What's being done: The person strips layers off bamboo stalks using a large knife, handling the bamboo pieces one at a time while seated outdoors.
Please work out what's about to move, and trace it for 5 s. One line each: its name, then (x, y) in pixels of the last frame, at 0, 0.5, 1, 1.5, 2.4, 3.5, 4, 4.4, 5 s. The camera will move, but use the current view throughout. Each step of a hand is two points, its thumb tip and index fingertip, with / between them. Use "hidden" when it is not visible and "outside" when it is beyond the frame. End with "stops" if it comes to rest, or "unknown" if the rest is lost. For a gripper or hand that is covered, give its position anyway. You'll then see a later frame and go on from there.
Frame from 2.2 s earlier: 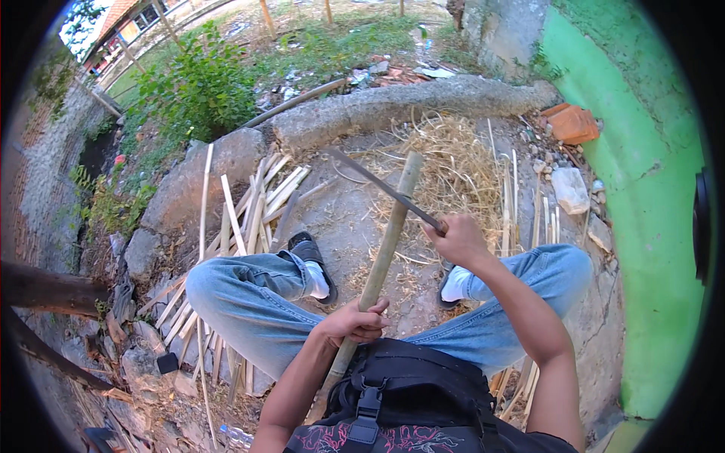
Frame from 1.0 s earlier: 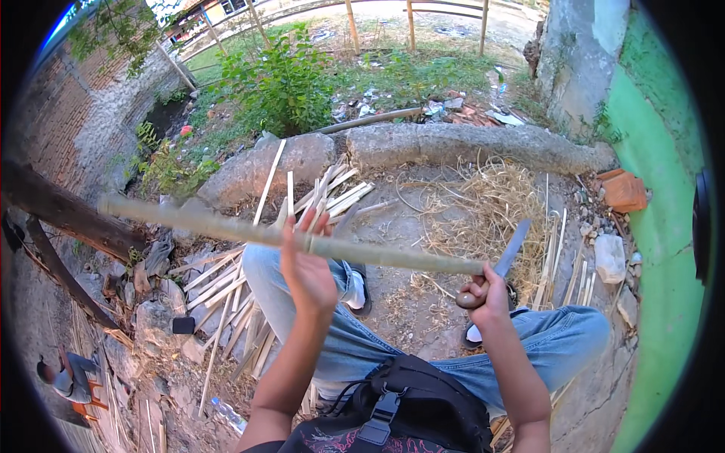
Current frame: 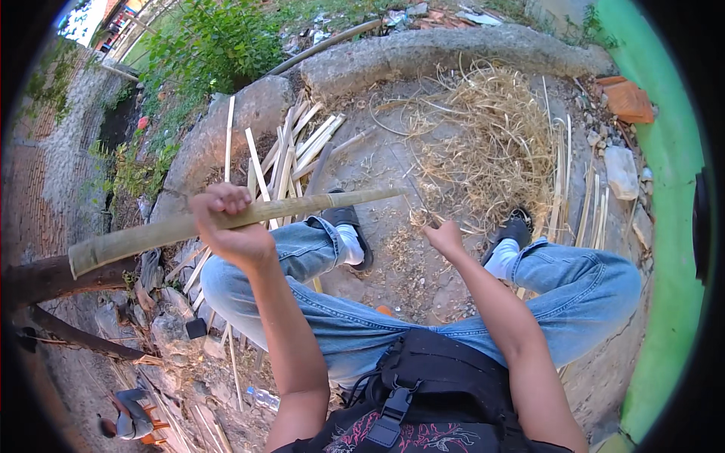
large knife with wooden handle: (417, 195) (412, 210) (396, 220) (387, 206) (396, 213) (408, 211) (398, 210) (371, 210) (384, 235)
long split bamboo strip: (266, 211) (291, 212) (317, 203) (315, 204) (314, 207) (300, 209) (281, 217) (276, 221) (270, 303)
left hand: (194, 195)/(219, 209) (169, 218)/(205, 234) (162, 215)/(197, 233) (164, 211)/(197, 233) (167, 222)/(198, 241) (171, 215)/(203, 234) (174, 219)/(205, 236) (176, 227)/(202, 235) (150, 399)/(176, 357)
right hand: (425, 223)/(432, 227) (420, 233)/(428, 238) (413, 236)/(420, 241) (415, 231)/(419, 236) (410, 237)/(415, 241) (412, 233)/(418, 238) (412, 234)/(417, 237) (391, 234)/(402, 237) (392, 270)/(401, 275)

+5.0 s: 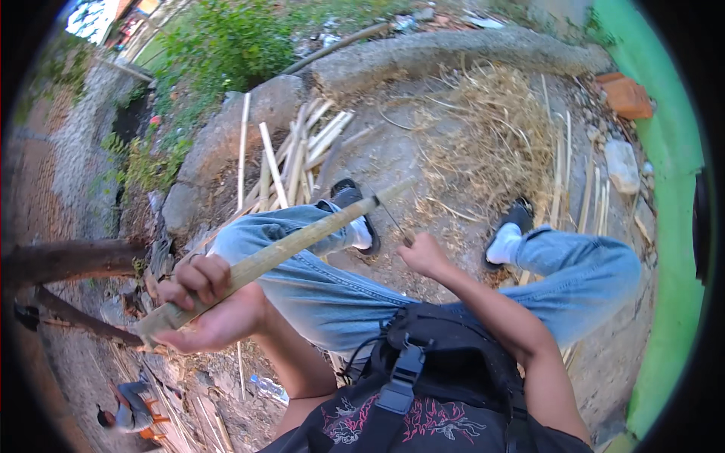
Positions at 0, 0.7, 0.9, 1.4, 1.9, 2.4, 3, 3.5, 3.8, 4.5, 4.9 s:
large knife with wooden handle: (390, 215) (391, 196) (401, 164) (462, 144) (441, 160) (431, 134) (512, 130) (504, 130) (464, 126) (424, 218) (438, 212)
long split bamboo strip: (283, 249) (240, 272) (227, 270) (403, 207) (412, 236) (349, 218) (293, 289) (334, 281) (339, 258) (393, 282) (398, 277)
left hand: (153, 338)/(188, 298) (167, 311)/(204, 268) (162, 300)/(200, 252) (448, 307)/(418, 224) (397, 296)/(374, 253) (322, 169)/(322, 158) (214, 294)/(231, 284) (343, 270)/(322, 261) (369, 231)/(361, 251) (410, 234)/(415, 240) (410, 233)/(414, 245)
right hand: (397, 248)/(406, 254) (412, 235)/(421, 243) (411, 216)/(423, 230) (452, 168)/(439, 185) (410, 215)/(428, 212) (442, 214)/(443, 210) (468, 197)/(486, 188) (461, 184)/(482, 178) (453, 174)/(471, 187) (447, 228)/(454, 226) (457, 232)/(461, 233)

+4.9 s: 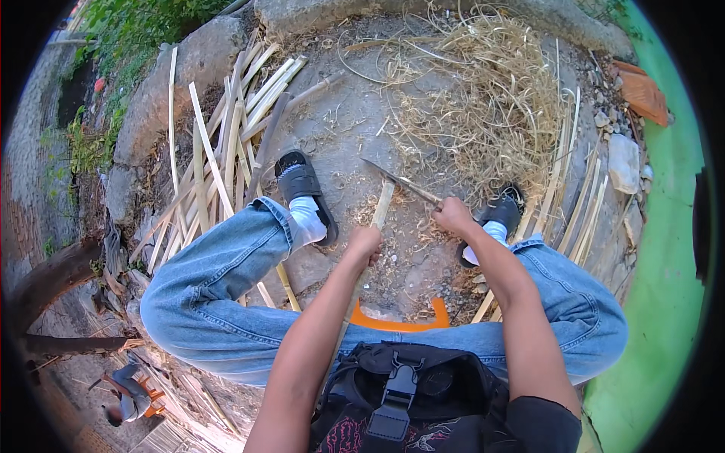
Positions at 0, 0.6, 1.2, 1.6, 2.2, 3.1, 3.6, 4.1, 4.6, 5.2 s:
large knife with wooden handle: (410, 187) (430, 169) (639, 139) (539, 150) (465, 146) (391, 358) (348, 350) (354, 329) (458, 282) (521, 261)
long split bamboo strip: (360, 277) (360, 265) hidden (190, 239) (395, 234) (379, 359) (392, 329) (410, 293) (354, 368) (208, 361)
left hand: (375, 222)/(380, 238) (377, 198)/(384, 217) unknown
right hand: (432, 214)/(436, 214) (429, 188)/(442, 196) (598, 149)/(590, 185) (493, 211)/(486, 211) (410, 148)/(408, 148) (419, 382)/(445, 377) (423, 378)/(439, 372) (424, 362)/(439, 357) (467, 356)/(486, 362) (496, 338)/(504, 354)

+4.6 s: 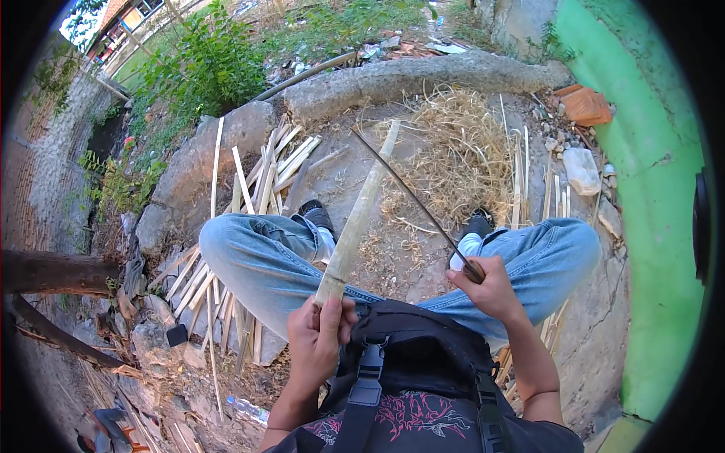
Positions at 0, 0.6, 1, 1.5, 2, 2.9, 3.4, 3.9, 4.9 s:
large knife with wooden handle: (424, 208) (460, 191) (445, 188) (405, 196) (346, 218) (351, 210) (330, 217) stops
long split bamboo strip: (362, 210) (270, 220) (363, 198) (359, 208) (349, 219) (359, 220) (352, 216) (350, 217) (345, 216)
left hand: (331, 295)/(349, 302) (174, 333)/(209, 341) (366, 200)/(375, 219) (363, 216)/(368, 231) (352, 228)/(356, 247) (359, 229)/(360, 248) (351, 228)/(354, 248) (346, 229)/(352, 247) (341, 225)/(348, 247)
right hand: (452, 272)/(472, 282) (471, 260)/(487, 277) (463, 250)/(478, 265) (439, 242)/(459, 251) (396, 249)/(409, 249) (390, 236)/(396, 235) (385, 247)/(397, 248) (382, 243)/(392, 243) (379, 247)/(388, 247)

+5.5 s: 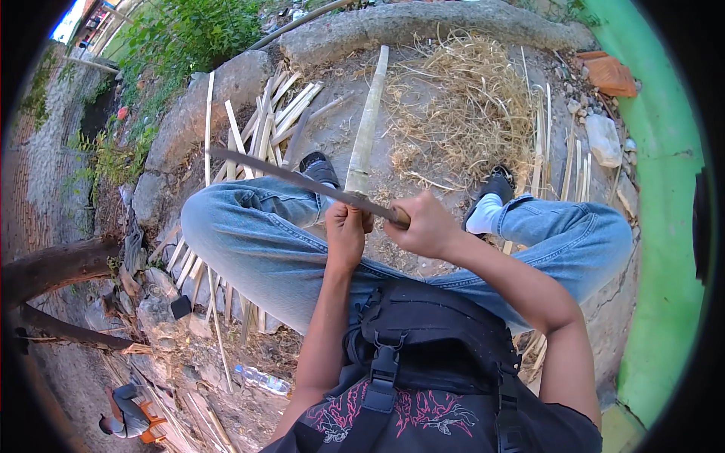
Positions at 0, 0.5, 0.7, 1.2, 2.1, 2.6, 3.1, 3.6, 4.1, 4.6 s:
large knife with wooden handle: (317, 188) (336, 169) (320, 186) (338, 169) (346, 174) (352, 167) (364, 164) (357, 163) (342, 163) (368, 147)
long split bamboo strip: (357, 177) (358, 177) (354, 176) (355, 180) (373, 180) (372, 181) (370, 184) (365, 182) (361, 180) (355, 179)
left hand: (352, 193)/(361, 214) (351, 192)/(359, 213) (349, 192)/(358, 213) (350, 194)/(359, 218) (365, 209)/(365, 191) (364, 208)/(368, 199) (368, 202)/(370, 203) (363, 198)/(365, 208) (358, 193)/(361, 208) (353, 192)/(359, 211)
right hand: (389, 218)/(401, 219) (394, 210)/(408, 212) (392, 214)/(403, 214) (395, 210)/(406, 212) (411, 208)/(424, 209) (404, 202)/(416, 203) (403, 202)/(413, 205) (399, 206)/(411, 207) (402, 202)/(408, 204) (405, 193)/(413, 195)

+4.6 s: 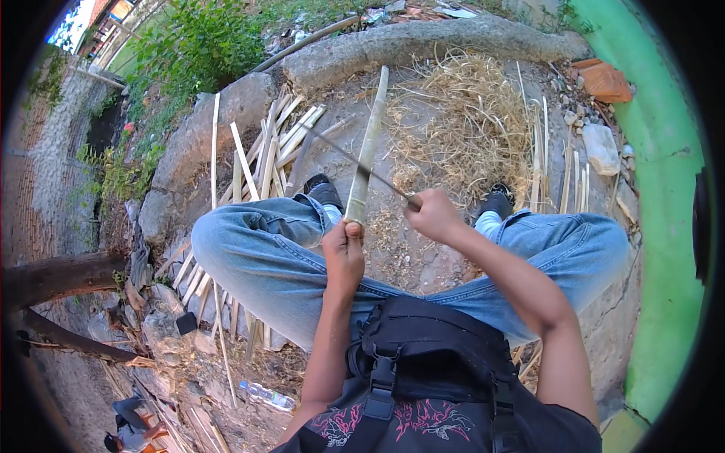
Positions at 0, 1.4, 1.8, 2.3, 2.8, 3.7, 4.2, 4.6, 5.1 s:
large knife with wooden handle: (368, 171) (432, 135) (424, 125) (503, 114) (544, 119) (570, 114) (557, 112) (548, 110) (488, 82)
long split bamboo strip: (356, 203) (336, 196) (312, 198) (396, 176) (398, 205) (385, 238) (393, 244) (417, 231) (390, 225)
left hand: (354, 215)/(360, 233) (336, 214)/(343, 223) (294, 213)/(306, 210) (188, 301)/(205, 295) (246, 271)/(234, 256) (316, 293)/(323, 298) (322, 317)/(325, 315) (347, 279)/(354, 264) (382, 217)/(386, 248)
right hand: (404, 215)/(412, 216) (434, 173)/(440, 184) (426, 168)/(434, 182) (468, 124)/(469, 137) (480, 139)/(496, 161) (514, 120)/(530, 143) (494, 131)/(516, 144) (492, 138)/(512, 150) (477, 141)/(491, 154)

